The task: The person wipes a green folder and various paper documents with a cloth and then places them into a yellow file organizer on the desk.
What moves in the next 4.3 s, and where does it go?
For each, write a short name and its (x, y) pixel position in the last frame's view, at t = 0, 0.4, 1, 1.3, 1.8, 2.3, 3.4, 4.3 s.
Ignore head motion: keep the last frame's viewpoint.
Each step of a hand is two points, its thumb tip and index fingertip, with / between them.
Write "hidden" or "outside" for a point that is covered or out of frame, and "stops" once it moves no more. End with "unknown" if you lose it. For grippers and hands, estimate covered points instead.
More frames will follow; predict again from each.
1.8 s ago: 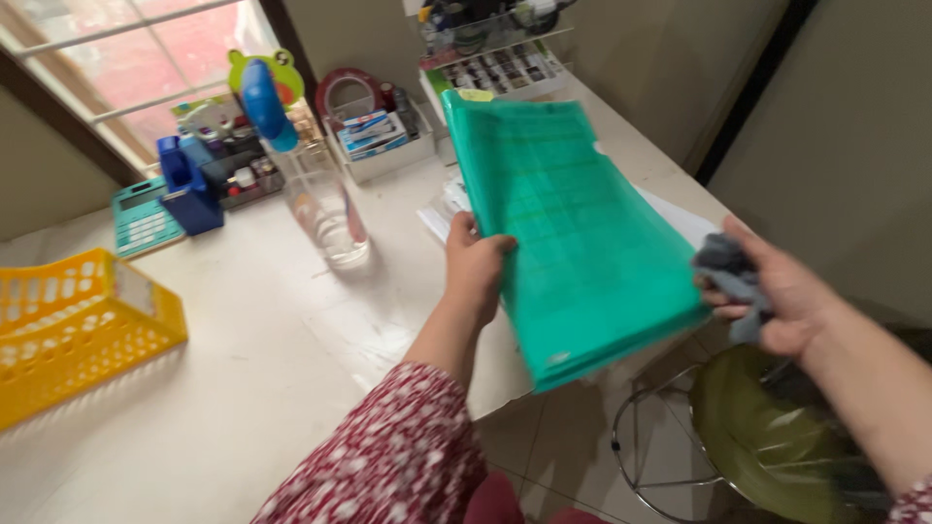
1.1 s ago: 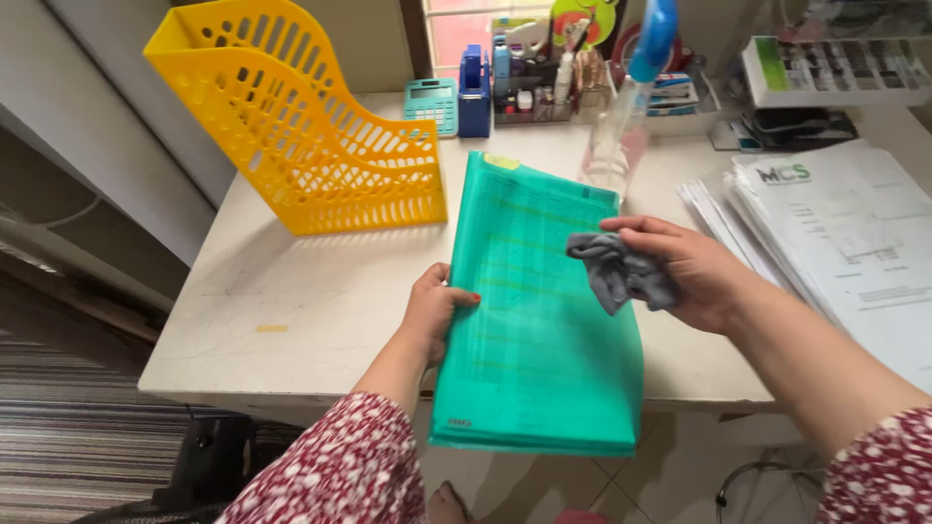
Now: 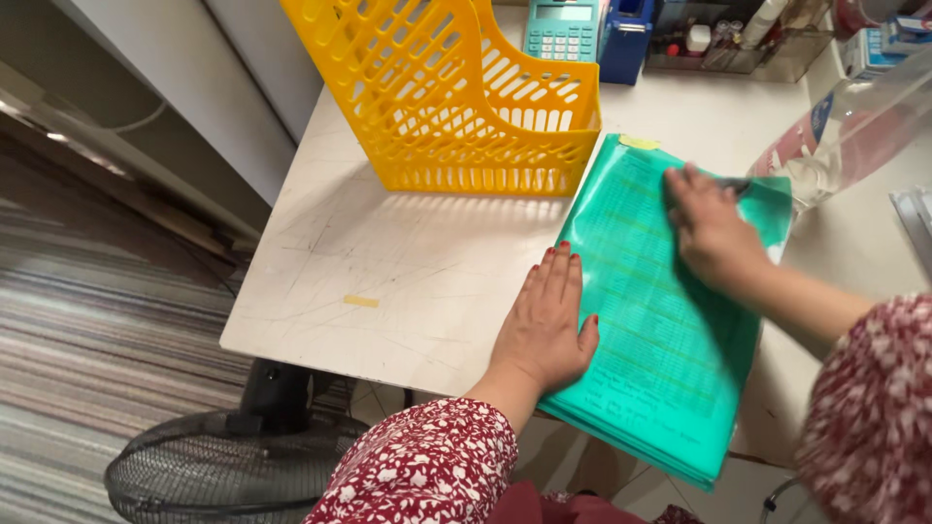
green plastic folder: (667, 309) (673, 299) (664, 296) (655, 306) (662, 313) (661, 307) (715, 329) (683, 325)
gray cleaning cloth: (721, 186) (652, 178) (695, 316) (755, 245) outside outside (914, 487) (506, 447)
left hand: (593, 317)/(571, 255) (590, 323)/(564, 254) (585, 322)/(562, 254) (589, 323)/(564, 257) (599, 319)/(588, 259) (692, 434)/(727, 387) (533, 282)/(586, 282) (529, 249)/(510, 240)
right hand: (676, 220)/(664, 179) (638, 239)/(596, 213) (671, 366)/(633, 325) (722, 258)/(725, 215) (732, 491)/(689, 439) (916, 477)/(887, 439) (883, 345)/(840, 310) (539, 355)/(528, 309)

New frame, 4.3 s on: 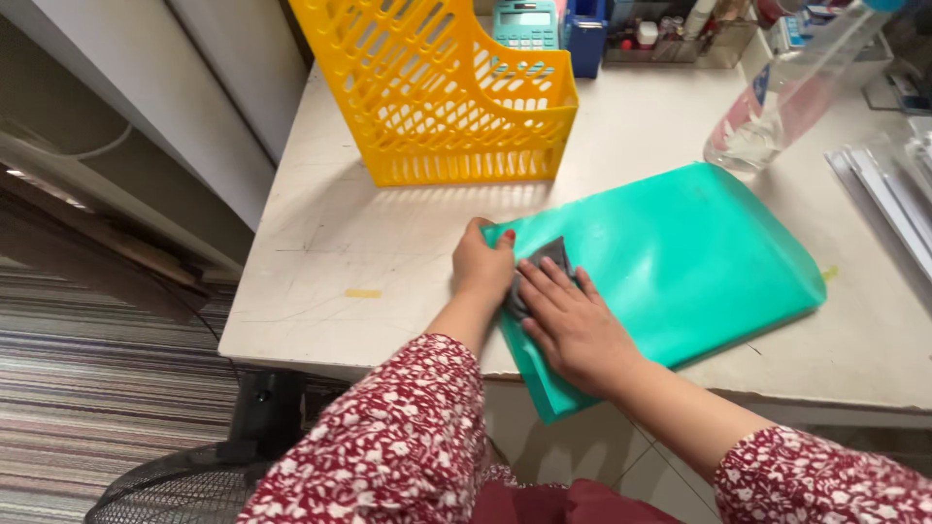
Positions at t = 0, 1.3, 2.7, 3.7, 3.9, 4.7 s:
green plastic folder: (655, 277) (646, 277) (708, 293) (839, 216) (852, 237) outside
gray cleaning cloth: (539, 274) (538, 232) (930, 359) stops
left hand: (509, 233)/(491, 229) (502, 233)/(488, 230) (600, 205)/(589, 195) (807, 303)/(784, 187) (882, 345)/outside outside
right hand: (534, 321)/(518, 279) (547, 284)/(525, 247) (812, 246)/(839, 200) (918, 153)/(884, 143) (925, 112)/(853, 141) outside

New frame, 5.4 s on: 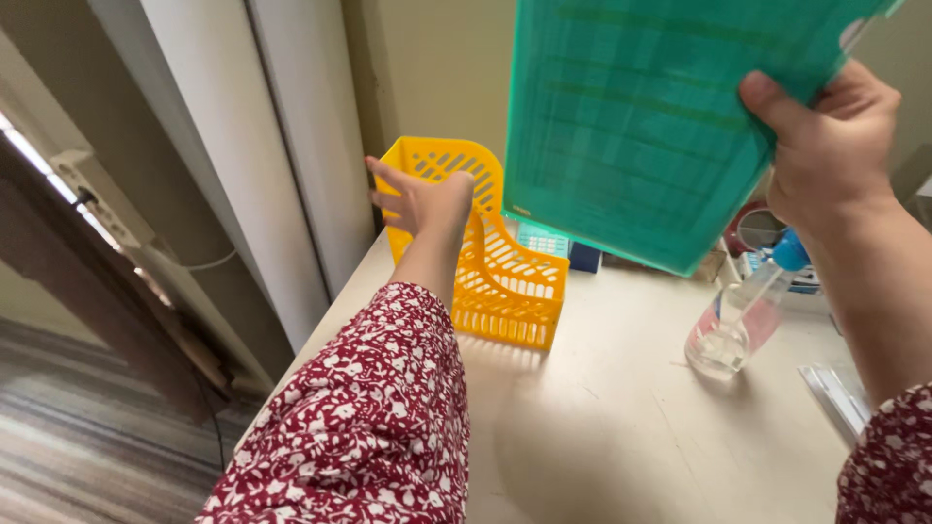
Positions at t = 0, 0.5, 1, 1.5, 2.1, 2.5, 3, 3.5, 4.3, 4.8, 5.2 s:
green plastic folder: (648, 95) (527, 141) (511, 170) (516, 186) (534, 184) (523, 183) (498, 177) (725, 278) stops
left hand: (462, 180)/(363, 160) (466, 182)/(374, 153) (470, 185)/(379, 151) (469, 184)/(380, 145) (504, 181)/(480, 134) (502, 201)/(476, 149) (525, 213)/(507, 153) (721, 341)/(713, 260) outside/(903, 445) outside/(911, 446) outside/(923, 450)
right hand: (751, 83)/(758, 64) (578, 144)/(583, 134) (556, 192)/(558, 181) (549, 213)/(554, 204) (567, 189)/(584, 170) (552, 201)/(592, 161) (555, 215)/(627, 165) (779, 447)/(787, 434) outside outside outside

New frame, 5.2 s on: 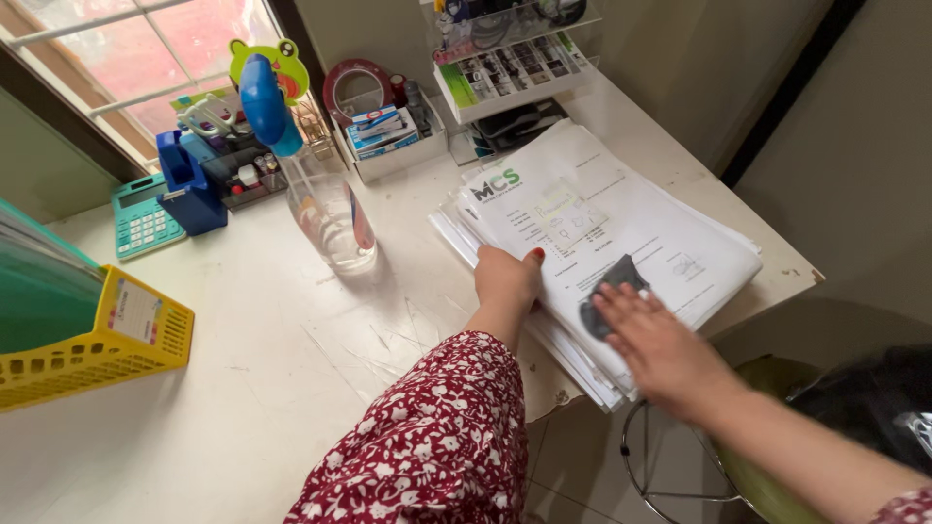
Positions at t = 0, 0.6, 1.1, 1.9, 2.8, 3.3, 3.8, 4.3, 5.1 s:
gray cleaning cloth: (612, 291) (716, 243) (708, 254) (475, 249) (604, 212) (682, 329) (711, 324) (676, 368) (247, 506)
clipped stack of white documents with MCS letterhead: (604, 240) (586, 254) (588, 258) (571, 285) (587, 279) (587, 289) (582, 297) (528, 287) (150, 463)
left hand: (541, 251)/(497, 258) (559, 277)/(507, 290) (545, 279)/(513, 280) (522, 294)/(486, 276) (515, 295)/(482, 281) (511, 297)/(482, 287) (529, 308)/(511, 285) (435, 343)/(428, 300) (182, 354)/(267, 334)
right hand: (611, 334)/(600, 295) (703, 260)/(708, 238) (701, 261)/(703, 245) (496, 273)/(468, 252) (607, 222)/(603, 195) (709, 356)/(670, 317) (685, 263)/(706, 290) (647, 307)/(624, 293) (232, 402)/(262, 356)

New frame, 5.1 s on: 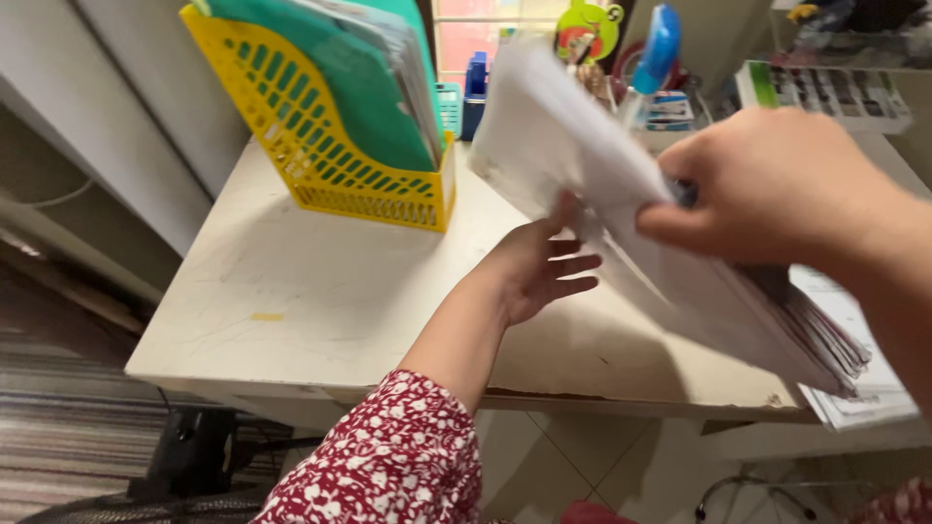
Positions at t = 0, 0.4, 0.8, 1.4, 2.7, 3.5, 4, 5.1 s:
gray cleaning cloth: (757, 269) (652, 275) (584, 278) (569, 268) (494, 242) (508, 331) (690, 306) (637, 131)
clipped stack of white documents with MCS letterhead: (641, 226) (539, 296) (545, 325) (534, 316) (535, 321) (539, 322) (534, 325) (542, 249)
left hand: (567, 191)/(579, 215) (398, 227)/(461, 232) (455, 308)/(464, 312) (445, 318)/(458, 288) (449, 320)/(460, 293) (446, 318)/(459, 294) (440, 321)/(452, 294) (497, 218)/(497, 189)
right hand: (653, 224)/(677, 203) (545, 351)/(547, 324) (561, 259)/(567, 263) (554, 292)/(551, 267) (489, 261)/(479, 238) (498, 362)/(498, 326) (705, 304)/(701, 304) (658, 134)/(653, 109)

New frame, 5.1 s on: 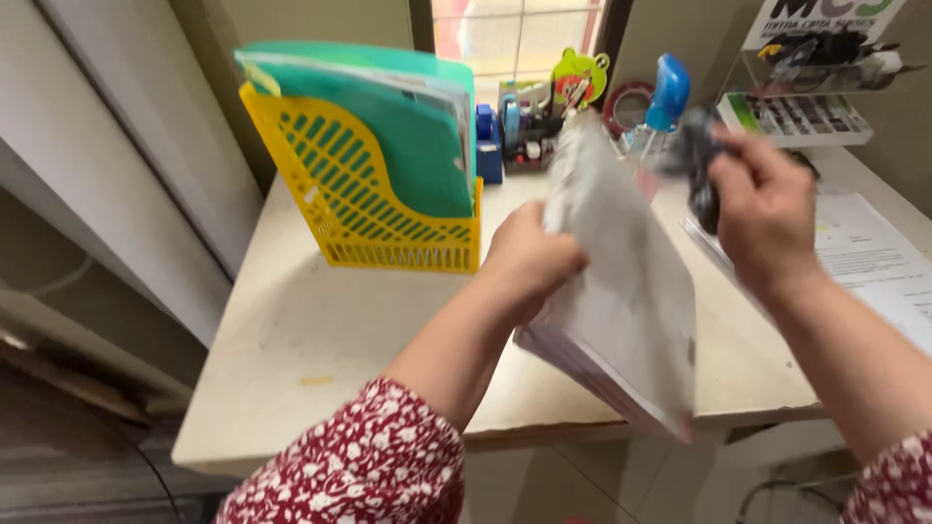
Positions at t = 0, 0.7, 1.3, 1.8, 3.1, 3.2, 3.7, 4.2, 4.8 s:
gray cleaning cloth: (695, 160) (686, 108) (593, 130) (632, 123) (714, 88) (679, 119) (637, 294) (671, 217) (729, 82)
clipped stack of white documents with MCS letterhead: (619, 277) (618, 243) (602, 239) (598, 233) (608, 206) (612, 202) (626, 199) stops
left hand: (573, 253)/(562, 225) (622, 168)/(615, 153) (554, 179)/(531, 157) (561, 184)/(541, 151) (556, 158)/(555, 154) (550, 161)/(553, 154) (549, 160)/(551, 155) (557, 165)/(560, 156) (563, 173)/(569, 167)
right hand: (718, 161)/(705, 140) (710, 109)/(699, 80) (639, 78)/(606, 49) (670, 69)/(639, 39) (753, 54)/(745, 50) (727, 81)/(706, 72) (664, 245)/(651, 255) (702, 179)/(672, 182) (740, 104)/(713, 109)

